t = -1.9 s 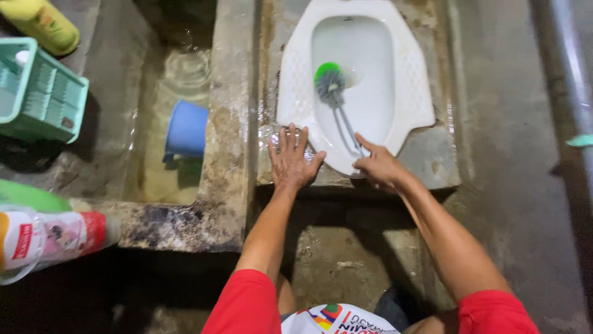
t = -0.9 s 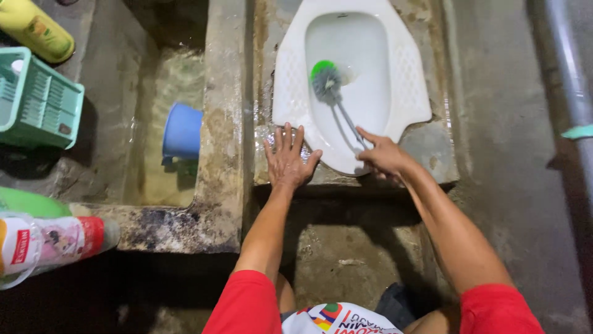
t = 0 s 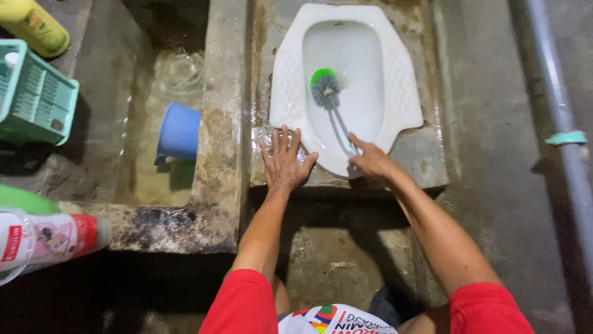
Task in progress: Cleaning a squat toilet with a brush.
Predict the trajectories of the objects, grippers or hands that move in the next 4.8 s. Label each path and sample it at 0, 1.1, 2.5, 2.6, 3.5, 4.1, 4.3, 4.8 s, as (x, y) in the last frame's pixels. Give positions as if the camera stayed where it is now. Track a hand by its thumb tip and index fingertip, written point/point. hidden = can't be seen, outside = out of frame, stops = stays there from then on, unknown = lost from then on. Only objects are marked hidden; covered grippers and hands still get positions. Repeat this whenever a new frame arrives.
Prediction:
grey and green toilet brush: (334, 108) (340, 121) (342, 134) (337, 124) (340, 129) (339, 123) (342, 134) (329, 94)
right hand: (354, 161)/(353, 133) (364, 177)/(360, 146) (376, 199)/(367, 163) (368, 189)/(362, 155) (373, 196)/(364, 160) (366, 188)/(360, 152) (375, 203)/(366, 165) (344, 150)/(345, 121)

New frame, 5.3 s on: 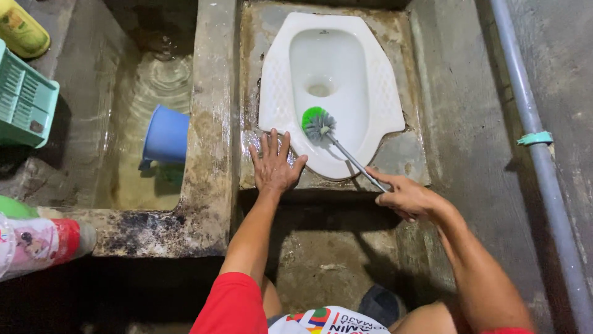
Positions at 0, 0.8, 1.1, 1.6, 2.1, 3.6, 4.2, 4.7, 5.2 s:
grey and green toilet brush: (335, 142) (336, 151) (331, 157) (328, 155) (338, 116) (351, 131) (345, 153) (353, 113) (355, 138)
left hand: (306, 158)/(286, 133) (310, 163)/(306, 164) (329, 184)/(331, 196) (300, 200)/(295, 179) (320, 156)/(317, 139) (328, 177)/(327, 159) (319, 198)/(315, 179) (335, 156)/(333, 140) (328, 186)/(327, 169)
right hand: (377, 202)/(365, 168) (342, 177)/(336, 165) (337, 190)/(326, 174) (392, 163)/(402, 145) (390, 162)/(397, 144) (388, 154)/(397, 136) stops

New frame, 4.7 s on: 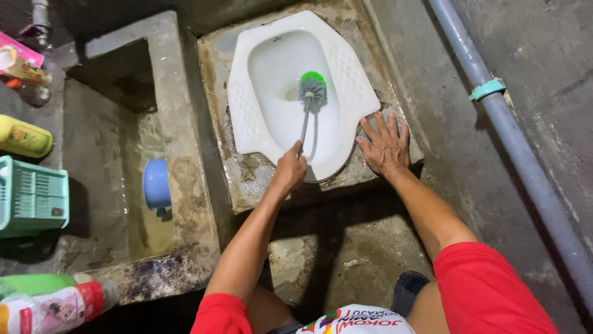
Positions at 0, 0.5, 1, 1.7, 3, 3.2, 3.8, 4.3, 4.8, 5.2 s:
grey and green toilet brush: (307, 110) (310, 137) (307, 115) (309, 109) (306, 129) (306, 146) (306, 111) (310, 132) (307, 119) (309, 139)
left hand: (301, 158)/(298, 142) (295, 191)/(294, 174) (300, 164)/(296, 149) (301, 162)/(296, 145) (297, 182)/(293, 163) (294, 198)/(291, 177) (299, 159)/(295, 142) (296, 188)/(293, 168) (298, 171)/(294, 153) (291, 197)/(289, 177)

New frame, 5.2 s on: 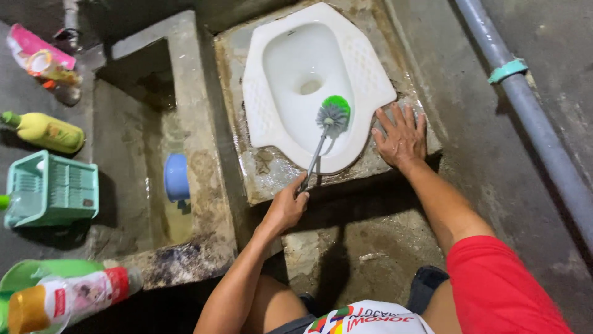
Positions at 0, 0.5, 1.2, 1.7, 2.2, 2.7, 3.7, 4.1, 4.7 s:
grey and green toilet brush: (323, 135) (324, 108) (324, 108) (325, 137) (324, 99) (322, 136) (322, 136) (325, 94) (326, 122)
left hand: (307, 193)/(305, 174) (317, 163)/(313, 143) (315, 160)/(311, 141) (307, 195)/(307, 174) (318, 151)/(313, 132) (304, 194)/(304, 173) (305, 194)/(305, 172) (322, 143)/(318, 126) (310, 180)/(308, 160)

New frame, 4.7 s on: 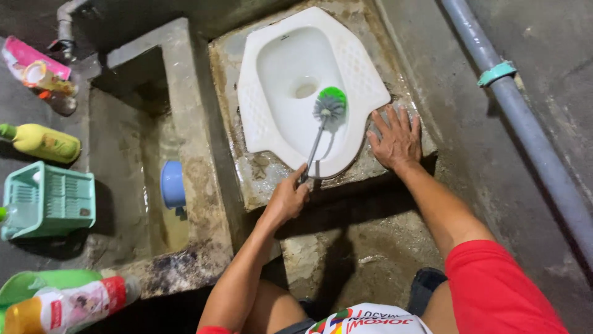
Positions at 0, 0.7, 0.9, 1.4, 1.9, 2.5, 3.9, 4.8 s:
grey and green toilet brush: (322, 126) (320, 133) (321, 121) (317, 106) (319, 122) (318, 137) (316, 112) (312, 117)
left hand: (307, 185)/(305, 165) (304, 188)/(303, 167) (304, 181)/(303, 160) (311, 155)/(308, 137) (307, 176)/(306, 155) (306, 189)/(304, 167) (315, 159)/(309, 141) (312, 166)/(305, 148)

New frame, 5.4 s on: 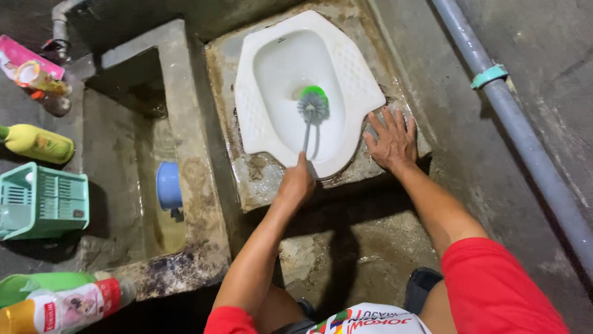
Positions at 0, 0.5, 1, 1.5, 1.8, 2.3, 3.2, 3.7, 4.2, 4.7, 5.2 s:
grey and green toilet brush: (309, 123) (308, 152) (302, 121) (308, 139) (301, 121) (307, 143) (308, 134) (304, 136) (311, 118) (306, 151) (308, 128)
left hand: (305, 173)/(300, 153) (296, 204)/(296, 186) (300, 169)/(295, 150) (298, 197)/(295, 171) (302, 167)/(294, 150) (296, 199)/(295, 175) (302, 190)/(297, 165) (298, 186)/(296, 167) (307, 169)/(302, 149) (291, 204)/(293, 181) (303, 172)/(302, 167)

